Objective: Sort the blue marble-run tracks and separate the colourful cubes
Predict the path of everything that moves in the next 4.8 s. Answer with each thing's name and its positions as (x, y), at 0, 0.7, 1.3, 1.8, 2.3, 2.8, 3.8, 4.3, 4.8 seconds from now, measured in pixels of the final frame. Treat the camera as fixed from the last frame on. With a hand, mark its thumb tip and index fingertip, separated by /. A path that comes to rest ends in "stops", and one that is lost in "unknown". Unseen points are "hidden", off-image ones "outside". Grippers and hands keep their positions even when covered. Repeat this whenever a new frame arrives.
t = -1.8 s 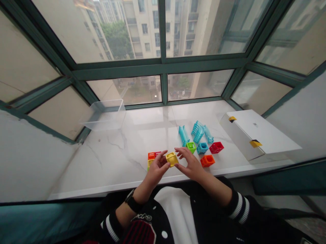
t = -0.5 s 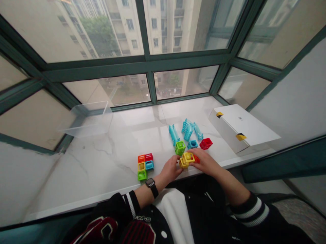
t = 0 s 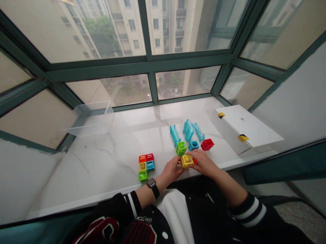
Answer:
green cube: (143, 176) (143, 176) (143, 176) (143, 176) (146, 177) (148, 176) (126, 170) (146, 165) (152, 160)
left hand: (183, 169)/(183, 161) (183, 169)/(183, 162) (171, 164)/(171, 158) (137, 168)/(135, 164) (144, 173)/(143, 168) (147, 173)/(146, 168) (127, 168)/(125, 166) (146, 163)/(146, 159) (154, 168)/(150, 154)
right hand: (190, 165)/(185, 156) (190, 165)/(184, 155) (190, 165)/(184, 152) (185, 158)/(180, 151) (152, 178)/(146, 168) (154, 179)/(149, 168) (156, 177)/(150, 168) (152, 169)/(151, 156) (159, 166)/(157, 152)

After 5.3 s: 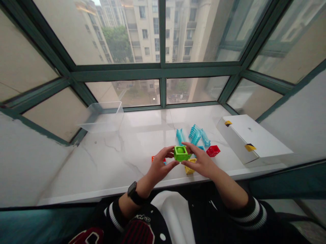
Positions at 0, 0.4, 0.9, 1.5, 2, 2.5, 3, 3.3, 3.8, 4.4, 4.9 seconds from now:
green cube: (181, 153) (197, 144) (194, 144) (190, 146) stops
left hand: (178, 162)/(175, 147) (184, 155)/(181, 143) (185, 156)/(185, 149) (185, 157)/(185, 150) (185, 157)/(185, 149) (184, 156)/(185, 149) (185, 157)/(185, 149) (184, 157)/(185, 149) (183, 157)/(183, 148) (142, 162)/(141, 158) (154, 165)/(152, 160)
right hand: (182, 161)/(181, 144) (198, 152)/(198, 139) (196, 149)/(194, 139) (192, 151)/(190, 141) (192, 153)/(189, 142) (192, 153)/(189, 142) (193, 153)/(189, 142) (193, 153)/(189, 142) (192, 153)/(189, 142) (193, 153)/(191, 139) (163, 173)/(157, 163)

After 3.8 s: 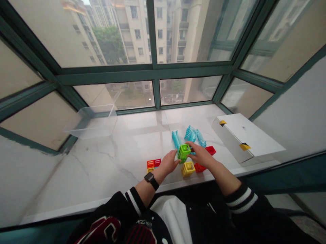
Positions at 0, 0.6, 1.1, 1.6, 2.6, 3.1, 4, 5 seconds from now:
blue cube: (158, 172) (158, 172) (158, 172) (158, 172) (153, 177) (152, 174) (153, 169) (164, 171)
red cube: (157, 162) (157, 162) (157, 162) (159, 164) (161, 168) stops
yellow cube: (150, 170) (150, 170) (151, 173) (152, 174) (147, 173) stops
left hand: (180, 160)/(179, 151) (137, 168)/(136, 164) (150, 171)/(148, 164) (149, 172)/(150, 165) (144, 172)/(147, 165) (143, 172)/(144, 165) (143, 170)/(144, 164) (161, 175)/(161, 164)
right hand: (188, 156)/(185, 144) (189, 156)/(186, 141) (158, 179)/(152, 169) (161, 179)/(155, 168) (162, 172)/(161, 170) (157, 180)/(155, 167) (158, 173)/(157, 165) (169, 172)/(165, 160)

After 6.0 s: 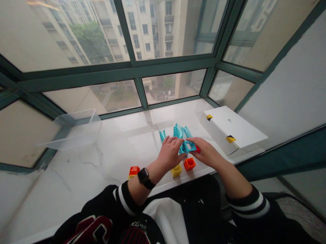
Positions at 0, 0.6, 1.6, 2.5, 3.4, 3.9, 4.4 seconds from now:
left hand: (185, 154)/(185, 142) (184, 153)/(183, 140) (181, 154)/(181, 144) (127, 156)/(133, 152) (134, 175)/(130, 169) (138, 176)/(135, 173) (140, 176)/(137, 170)
right hand: (191, 151)/(185, 140) (188, 150)/(183, 142) (188, 152)/(183, 143) (189, 152)/(183, 144) (177, 153)/(172, 146) (152, 186)/(148, 174) (151, 179)/(148, 179)

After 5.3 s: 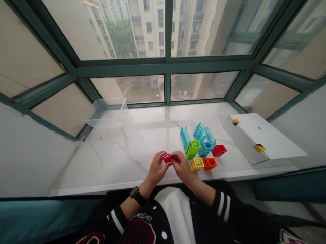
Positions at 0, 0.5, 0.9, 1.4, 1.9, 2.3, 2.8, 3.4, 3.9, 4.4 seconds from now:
red cube: (167, 158) (165, 157) (168, 158) (179, 153) (214, 152) (233, 145) (227, 144) (226, 145) (225, 145) (224, 147)
left hand: (169, 163)/(167, 154) (166, 161)/(163, 153) (168, 163)/(165, 153) (176, 161)/(173, 148) (197, 163)/(199, 148) (185, 154)/(187, 149) (183, 155)/(185, 151) (177, 154)/(178, 152) (161, 153)/(161, 151) (155, 160)/(154, 153)
right hand: (173, 159)/(171, 158) (169, 161)/(168, 152) (172, 162)/(171, 151) (178, 163)/(180, 145) (208, 158)/(208, 143) (228, 152)/(229, 141) (224, 150)/(224, 141) (223, 151)/(221, 143) (223, 151)/(221, 142) (231, 156)/(226, 145)

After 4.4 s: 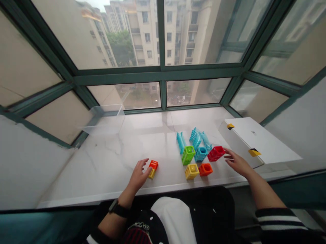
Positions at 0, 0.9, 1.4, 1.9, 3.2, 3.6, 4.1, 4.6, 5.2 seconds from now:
orange cube: (154, 165) (156, 164) (165, 163) (168, 160) (172, 165) (194, 163) (218, 163) (214, 165) (211, 165)
yellow cube: (151, 173) (152, 170) (158, 168) (155, 163) hidden (157, 163) stops
left hand: (151, 167)/(149, 160) (155, 172)/(154, 164) (160, 173)/(161, 161) (157, 166)/(155, 156) (173, 173)/(170, 159) (193, 172)/(190, 158) (201, 173)/(206, 159) (207, 173)/(207, 159) (206, 172)/(205, 162)
right hand: (227, 161)/(223, 150) (170, 165)/(164, 157) (167, 164)/(165, 154) (171, 164)/(169, 154) (177, 169)/(175, 155) (194, 168)/(194, 155) (217, 168)/(218, 156) (213, 170)/(213, 159) (210, 171)/(209, 161)

